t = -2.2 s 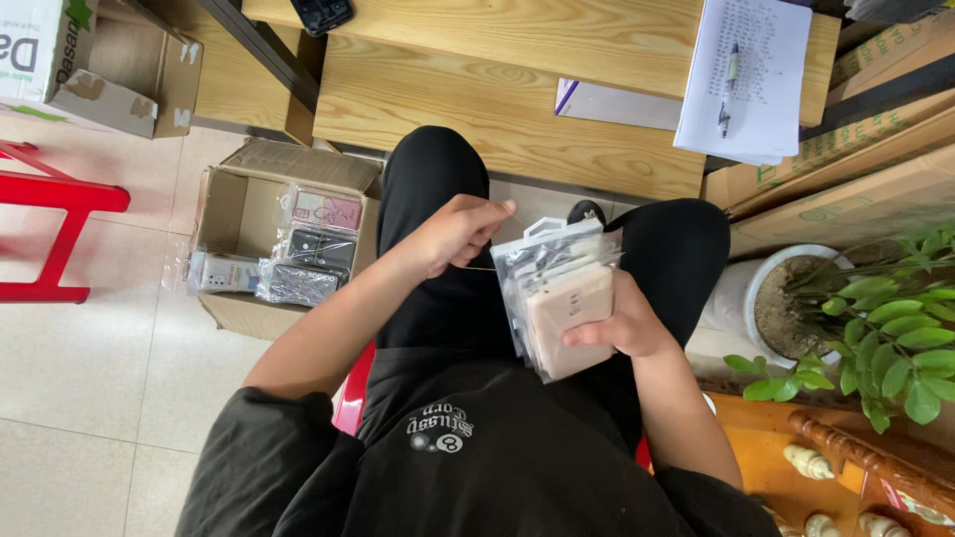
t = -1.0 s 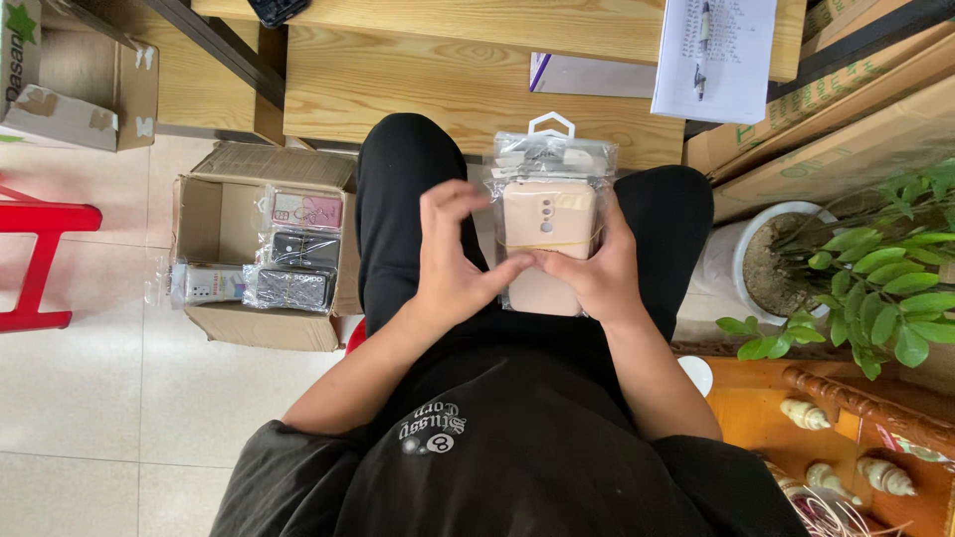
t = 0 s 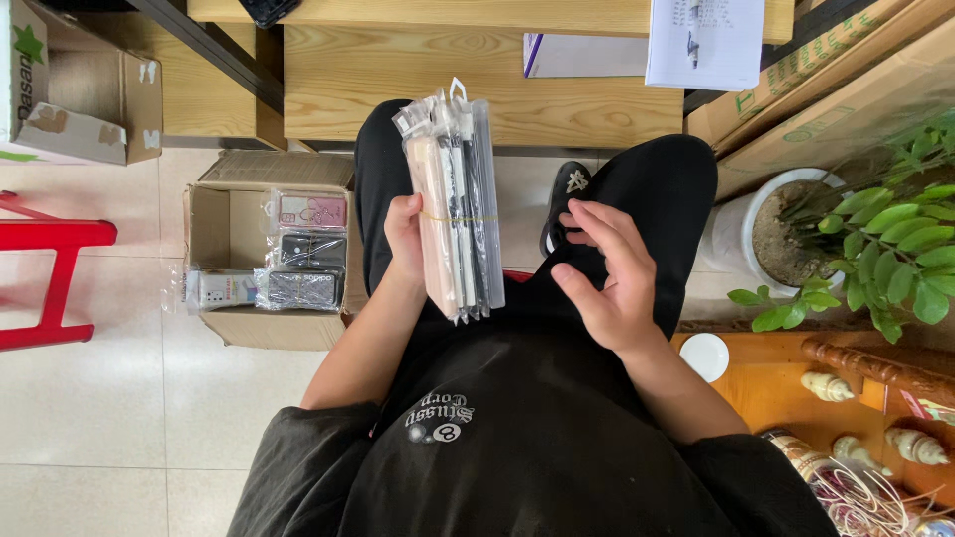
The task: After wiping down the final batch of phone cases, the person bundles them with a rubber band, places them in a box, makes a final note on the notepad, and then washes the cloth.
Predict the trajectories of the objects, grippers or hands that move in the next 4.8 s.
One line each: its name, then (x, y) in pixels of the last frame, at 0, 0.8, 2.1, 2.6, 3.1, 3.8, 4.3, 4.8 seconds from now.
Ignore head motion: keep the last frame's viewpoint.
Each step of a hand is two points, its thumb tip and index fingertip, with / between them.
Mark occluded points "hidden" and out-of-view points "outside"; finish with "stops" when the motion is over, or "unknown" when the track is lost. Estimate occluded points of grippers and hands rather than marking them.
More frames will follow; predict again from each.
bundle of bagged phone cases with beige case on top: (452, 209) (512, 172) (502, 108) (482, 3) (474, 3) hidden hidden hidden
white lined notepad: (706, 30) (706, 30) (677, 145) (677, 202) (624, 125) (506, 231) (540, 307) (552, 306)
clear ballpoint pen: (694, 27) (694, 27) (785, 246) (796, 306) (752, 258) (552, 252) (561, 389) (553, 465)
left hand: (418, 200)/(455, 192) (495, 170)/(480, 117) (478, 111)/(475, 57) outside (492, 100)/(498, 63) (496, 325)/(492, 259) (513, 387)/(518, 317) (516, 394)/(519, 335)
right hand: (553, 272)/(577, 215) (699, 43)/(704, 36) (728, 236)/(743, 263) (720, 298)/(736, 333) (668, 244)/(690, 284) (557, 289)/(583, 236) (577, 434)/(559, 329) (545, 441)/(511, 380)

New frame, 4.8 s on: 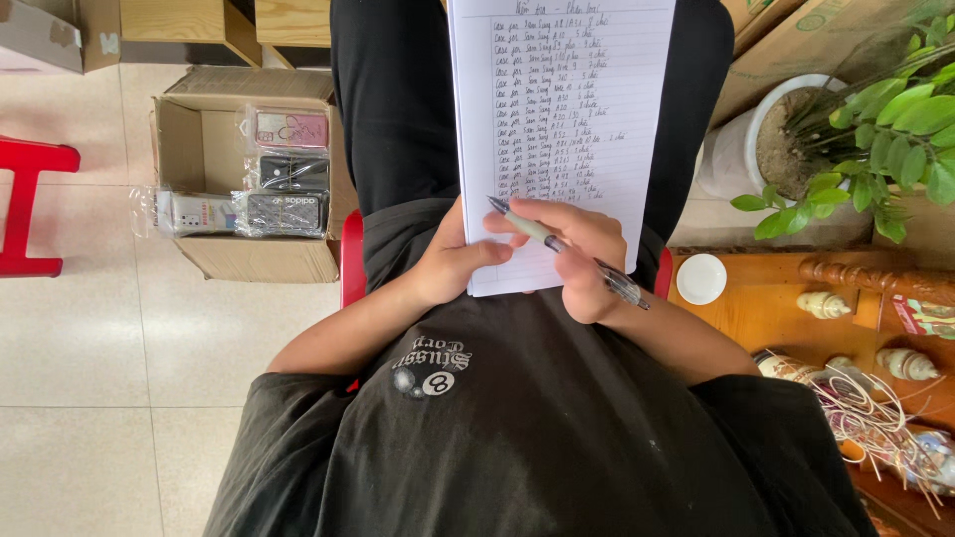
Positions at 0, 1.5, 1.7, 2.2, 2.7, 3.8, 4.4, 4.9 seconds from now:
white lined notepad: (558, 131) (552, 143) (551, 145) (556, 143) (559, 147) stops
clear ballpoint pen: (567, 251) (589, 292) (583, 293) (574, 282) (575, 281) (576, 287) (580, 285) (585, 282)
right hand: (553, 261)/(513, 212) (531, 260)/(543, 267) (529, 259)/(538, 266) (522, 246)/(531, 256) (525, 247)/(534, 261) (529, 245)/(546, 270) (533, 245)/(548, 274) (542, 238)/(559, 273)

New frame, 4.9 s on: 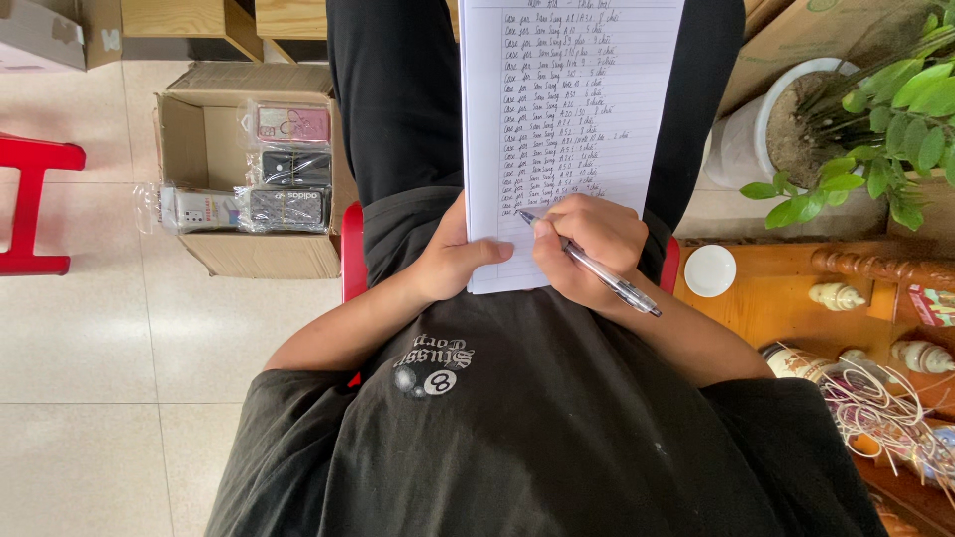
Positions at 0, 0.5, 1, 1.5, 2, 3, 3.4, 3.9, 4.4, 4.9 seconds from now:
clear ballpoint pen: (589, 263) (593, 263) (603, 263) (601, 260) (602, 260) (606, 258) (607, 260) (611, 259) stops
right hand: (544, 219)/(563, 254) (544, 218)/(566, 257) (555, 218)/(577, 258) (552, 216)/(572, 253) (552, 216)/(574, 254) (557, 211)/(581, 253) (560, 211)/(582, 256) (564, 211)/(586, 253) stops

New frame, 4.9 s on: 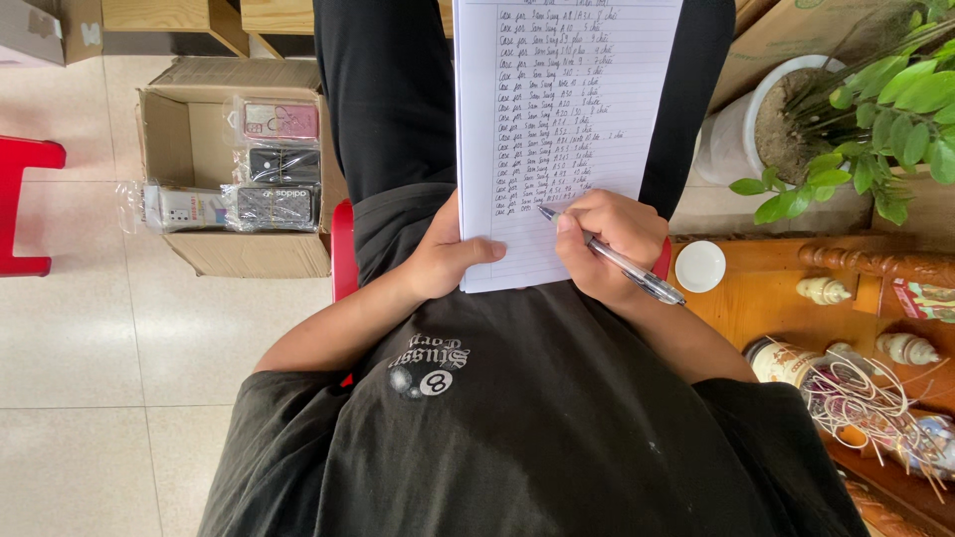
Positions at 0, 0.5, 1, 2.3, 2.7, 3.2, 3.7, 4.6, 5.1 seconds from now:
clear ballpoint pen: (610, 255) (609, 255) (615, 258) (628, 253) (625, 251) (625, 251) (624, 252) (641, 246) (632, 251)
right hand: (564, 212)/(580, 249) (561, 211)/(580, 250) (566, 210)/(587, 252) (580, 205)/(601, 249) (577, 204)/(598, 249) (578, 205)/(599, 249) (574, 204)/(597, 249) (584, 208)/(598, 230) (582, 206)/(593, 239)

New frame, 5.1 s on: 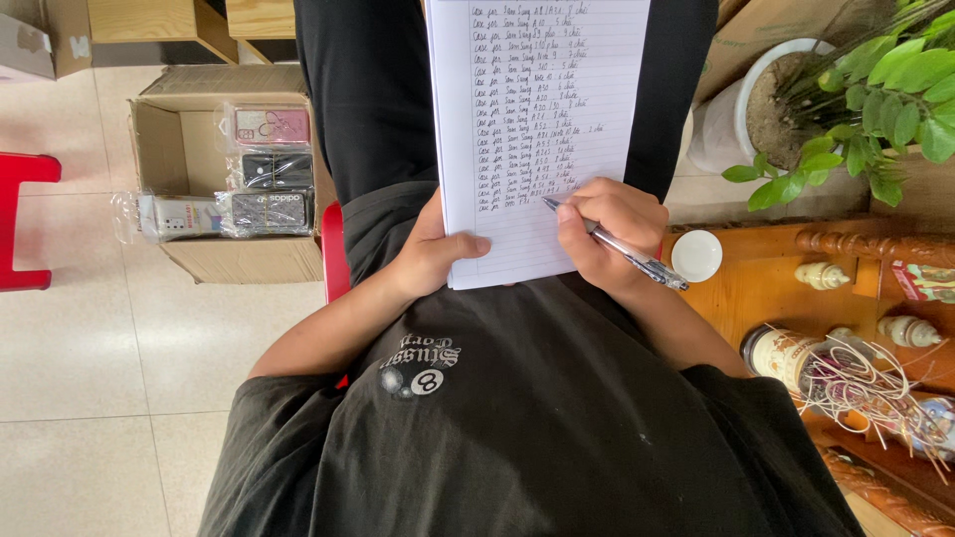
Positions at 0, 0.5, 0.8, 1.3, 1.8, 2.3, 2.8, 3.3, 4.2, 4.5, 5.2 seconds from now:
white lined notepad: (533, 124) (532, 124) (536, 125) (530, 123) (529, 122) (531, 123) (532, 124) (530, 125) (517, 110) (492, 76) outside
clear ballpoint pen: (616, 245) (617, 243) (622, 246) (620, 244) (622, 244) (623, 245) (627, 243) (630, 241) (561, 137) (590, 95) outside
left hand: (495, 256)/(500, 175) (495, 256)/(498, 172) (491, 248)/(495, 174) (495, 255)/(501, 174) (489, 249)/(495, 173) (490, 246)/(496, 173) (493, 249)/(498, 171) (489, 245)/(493, 171) (497, 216)/(499, 150) (478, 175)/(474, 92) (499, 98)/(522, 70)
right hand: (564, 201)/(578, 235) (561, 201)/(580, 238) (568, 201)/(589, 241) (569, 200)/(588, 240) (571, 196)/(592, 239) (579, 195)/(597, 240) (584, 193)/(601, 239) (581, 193)/(601, 240) (534, 113)/(513, 102) (549, 72)/(581, 21) outside

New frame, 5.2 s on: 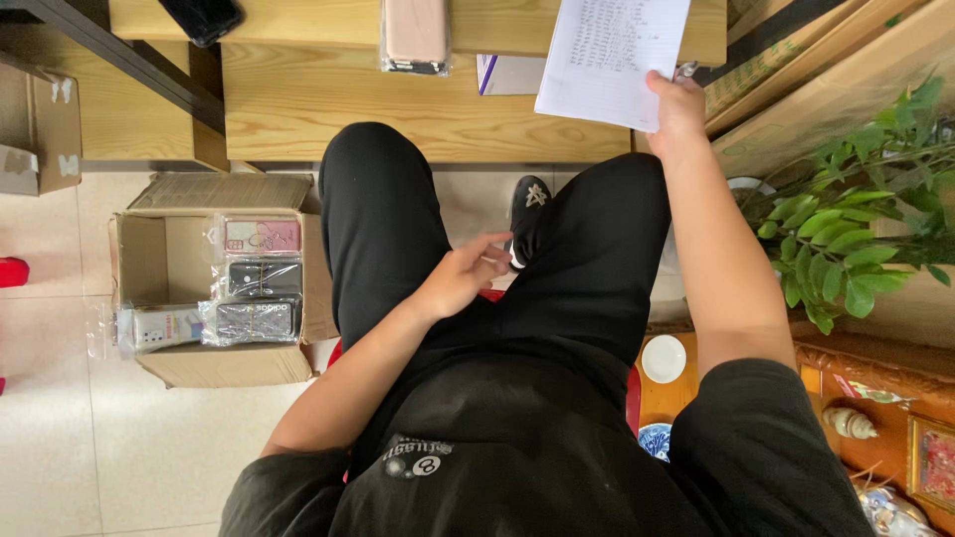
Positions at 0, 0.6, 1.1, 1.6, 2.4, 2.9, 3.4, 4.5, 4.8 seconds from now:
bundle of bagged phone cases with beige case on top: (416, 25) (416, 25) (416, 25) (420, 12) (512, 66) (497, 104) (438, 126) (142, 285) (161, 283)
white lined notepad: (615, 48) (602, 29) stops
clear ballpoint pen: (683, 72) (619, 21) (600, 27) stops
left hand: (494, 270)/(513, 242) (517, 289)/(529, 264) (430, 130)/(425, 93) (425, 44)/(409, 54) (494, 105)/(475, 81) (374, 60)/(332, 51) (339, 78)/(355, 73) (133, 276)/(102, 276) (148, 275)/(125, 276)
right hand: (647, 76)/(647, 71) (633, 26)/outside (668, 55)/(694, 23) (640, 83)/(650, 71) (537, 105)/(502, 106) (510, 137)/(501, 127) (453, 175)/(437, 129) (330, 237)/(339, 231) (324, 237)/(336, 234)

